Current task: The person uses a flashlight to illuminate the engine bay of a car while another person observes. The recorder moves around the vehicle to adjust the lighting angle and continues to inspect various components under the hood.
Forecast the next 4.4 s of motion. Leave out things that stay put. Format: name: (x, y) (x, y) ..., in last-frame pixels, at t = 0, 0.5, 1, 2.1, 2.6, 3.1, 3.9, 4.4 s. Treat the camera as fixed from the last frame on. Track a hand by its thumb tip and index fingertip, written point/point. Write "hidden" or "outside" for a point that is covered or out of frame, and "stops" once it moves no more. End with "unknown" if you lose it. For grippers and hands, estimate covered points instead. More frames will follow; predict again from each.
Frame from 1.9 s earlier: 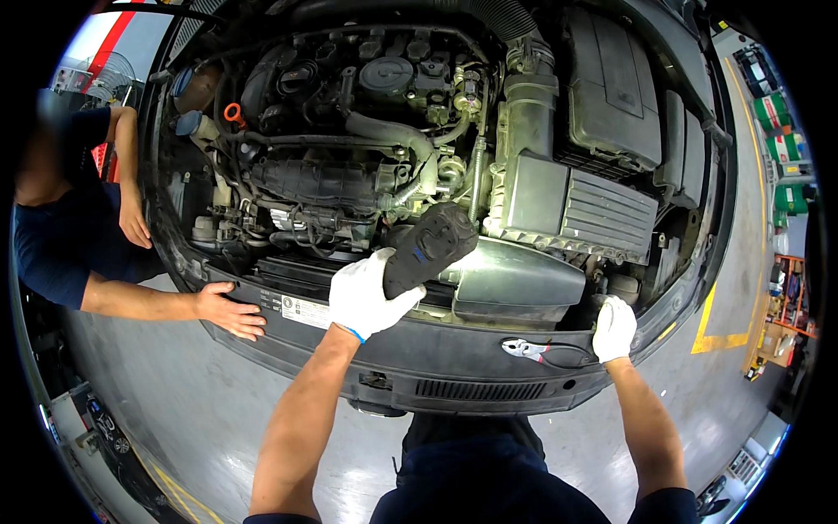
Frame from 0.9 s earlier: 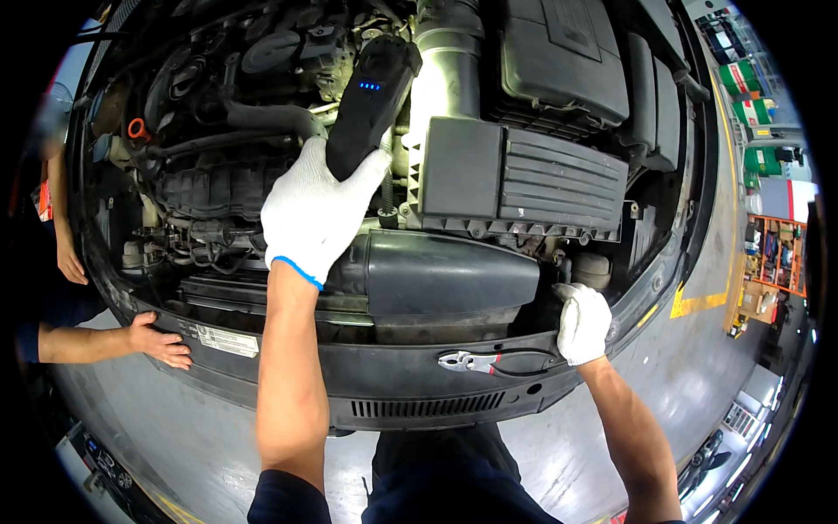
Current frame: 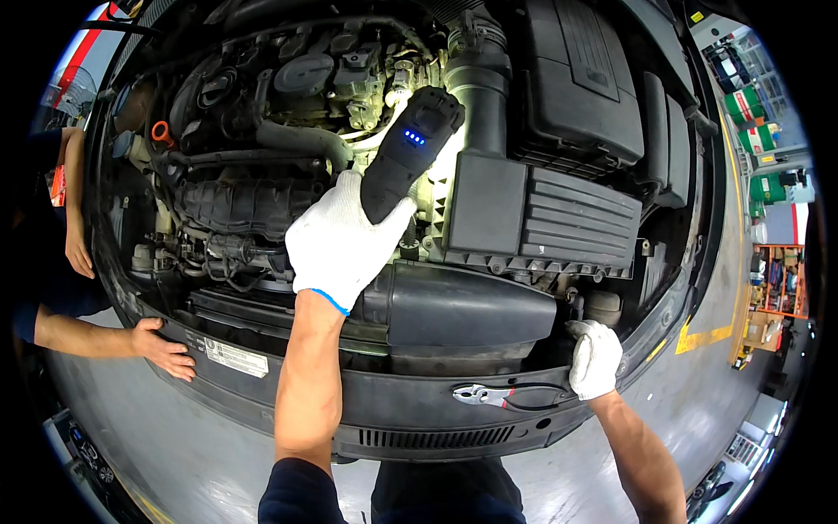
black handheld work light: (409, 155) (399, 152) stops

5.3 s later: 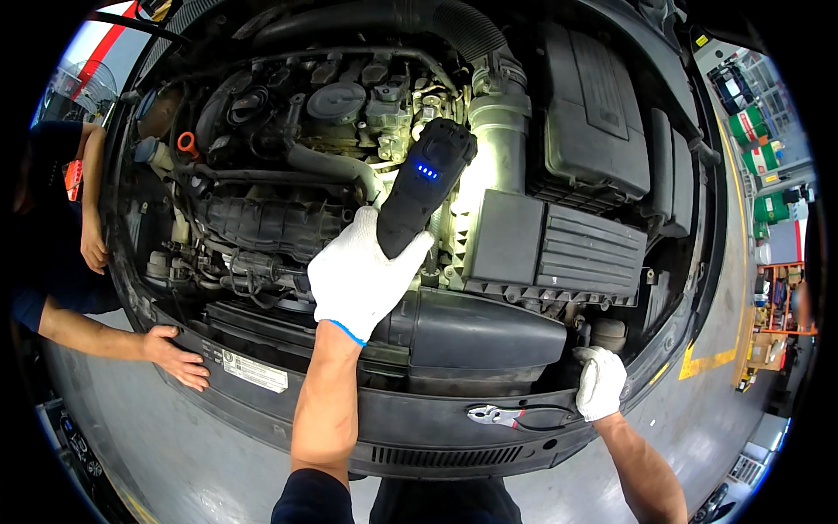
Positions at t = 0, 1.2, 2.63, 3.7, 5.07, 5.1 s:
black handheld work light: (422, 187) (417, 183) (417, 184) (419, 186) (388, 171) (383, 173)
left hand: (424, 242)/(384, 227) (420, 238)/(381, 226) (419, 238)/(382, 227) (424, 243)/(385, 226) (400, 229)/(356, 200) (403, 234)/(358, 202)

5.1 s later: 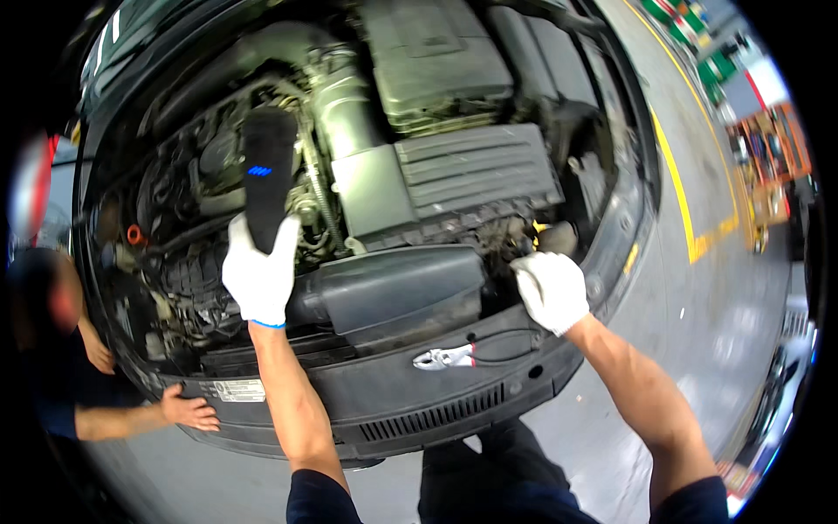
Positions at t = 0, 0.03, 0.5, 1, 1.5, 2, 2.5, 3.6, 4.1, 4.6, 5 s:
black handheld work light: (267, 179) (260, 183) (405, 468) (449, 402) (415, 311) (380, 335) (546, 389) (591, 36) (672, 77) (689, 106) (692, 110)
slip-joint pliers with black and red handles: (473, 354) (473, 354) (473, 354) (473, 354) (457, 363) hidden hidden (611, 27) (675, 63) (688, 90) (691, 94)
left hand: (292, 220)/(255, 213) (292, 223)/(253, 213) (436, 495)/(406, 477) (494, 406)/(473, 405) (449, 310)/(435, 346) (417, 324)/(418, 344) (536, 354)/(550, 354) (605, 44)/(601, 45) (674, 75)/(665, 74) (690, 102)/(684, 99) (691, 105)/(688, 101)
right hand: (520, 276)/(519, 269) (520, 276)/(520, 270) (564, 292)/(566, 261) (636, 442)/(633, 443) (696, 413)/(692, 419) (686, 347)/(679, 356) (700, 246)/(699, 251) outside outside outside outside

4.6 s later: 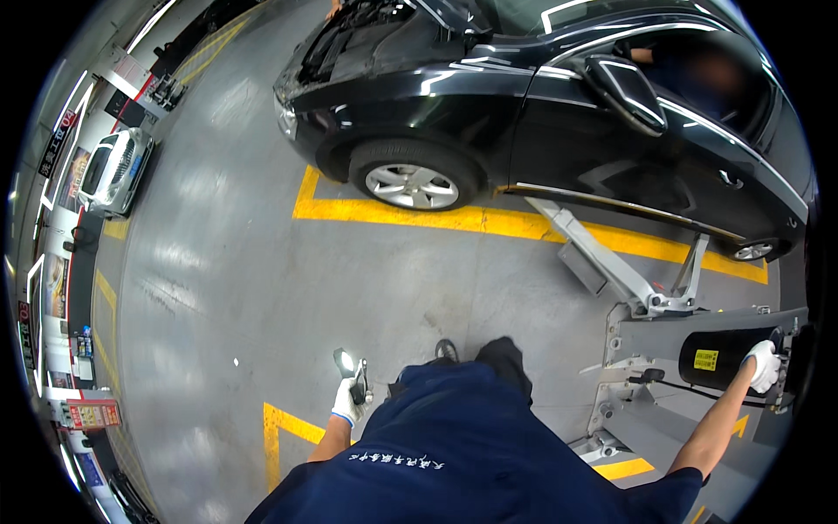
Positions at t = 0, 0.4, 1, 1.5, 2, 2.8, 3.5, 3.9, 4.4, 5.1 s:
black handheld work light: (347, 369) (348, 395) (353, 393) (345, 392) (348, 383) stops
slip-joint pliers with black and red handles: (361, 381) (363, 406) (369, 404) (362, 405) (365, 396) (366, 399) (366, 399) (365, 400) (364, 398) (361, 394)
left hand: (351, 379)/(363, 381) (355, 402)/(365, 408) (358, 399)/(371, 402) (352, 399)/(360, 401) (358, 393)/(364, 395) (359, 395)/(368, 395) (360, 393)/(366, 394) (359, 395)/(365, 396) (357, 392)/(365, 394) (354, 390)/(361, 392)

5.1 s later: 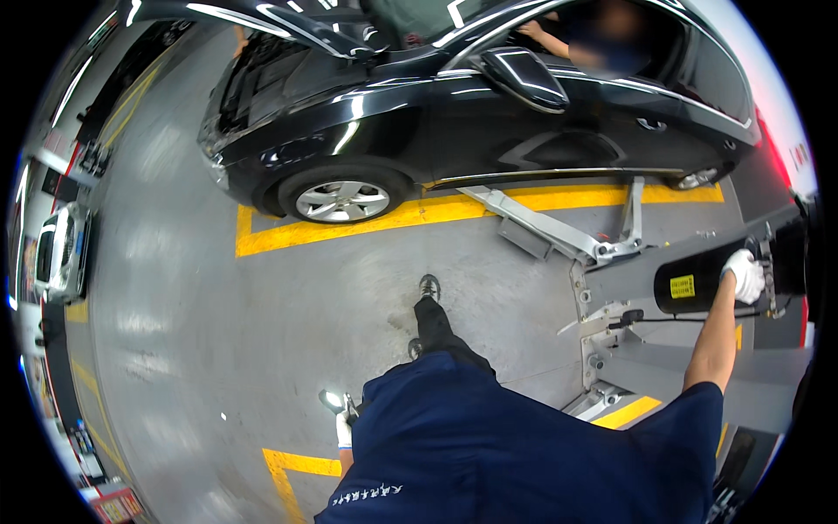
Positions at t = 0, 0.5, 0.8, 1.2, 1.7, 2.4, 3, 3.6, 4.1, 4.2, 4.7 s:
black handheld work light: (334, 405) (336, 399) (331, 400) (333, 402) (333, 402) (333, 402) (337, 396) (298, 377) (263, 320) (243, 301) (162, 261)
slip-joint pliers with black and red handles: (351, 411) (351, 411) (351, 411) (351, 410) (351, 410) (351, 410) (334, 400) (315, 388) (281, 324) (263, 305) (167, 253)
left hand: (344, 409)/(351, 409) (344, 392)/(350, 392) (341, 400)/(346, 398) (345, 412)/(349, 409) unknown
right hand: (751, 255)/(751, 268) (753, 257)/(756, 270) (753, 253)/(750, 264) (753, 259)/(753, 272) (756, 256)/(758, 270) (754, 253)/(756, 267) (756, 260)/(760, 273) (761, 267)/(763, 281) (388, 267)/(396, 260) (298, 262)/(304, 250) (162, 257)/(168, 262)

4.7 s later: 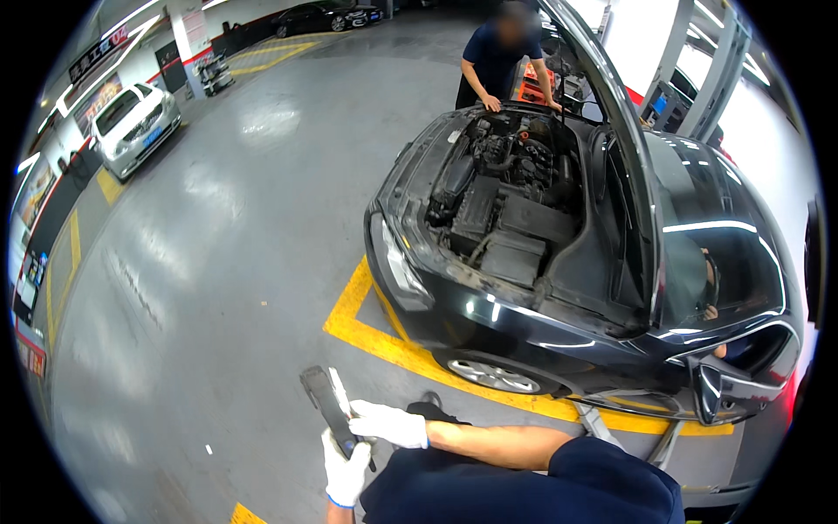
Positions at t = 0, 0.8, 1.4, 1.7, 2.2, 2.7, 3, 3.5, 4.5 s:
black handheld work light: (330, 411) (237, 230) (310, 124) (370, 116) (422, 114) (465, 159) (466, 164) stops
slip-joint pliers with black and red handles: (348, 410) (347, 222) (379, 204) (390, 205) (446, 216) (440, 235) (431, 245) stops
left hand: (362, 445)/(345, 424) (237, 235)/(242, 238) (303, 132)/(312, 133) (358, 123)/(370, 120) (410, 123)/(420, 118) (456, 156)/(464, 151) (458, 162)/(466, 159) stops
right hand: (350, 425)/(342, 420) (343, 216)/(340, 217) (386, 197)/(391, 200) (395, 197)/(399, 202) (436, 204)/(444, 212) (439, 235)/(450, 236) (436, 240)/(437, 249) stops

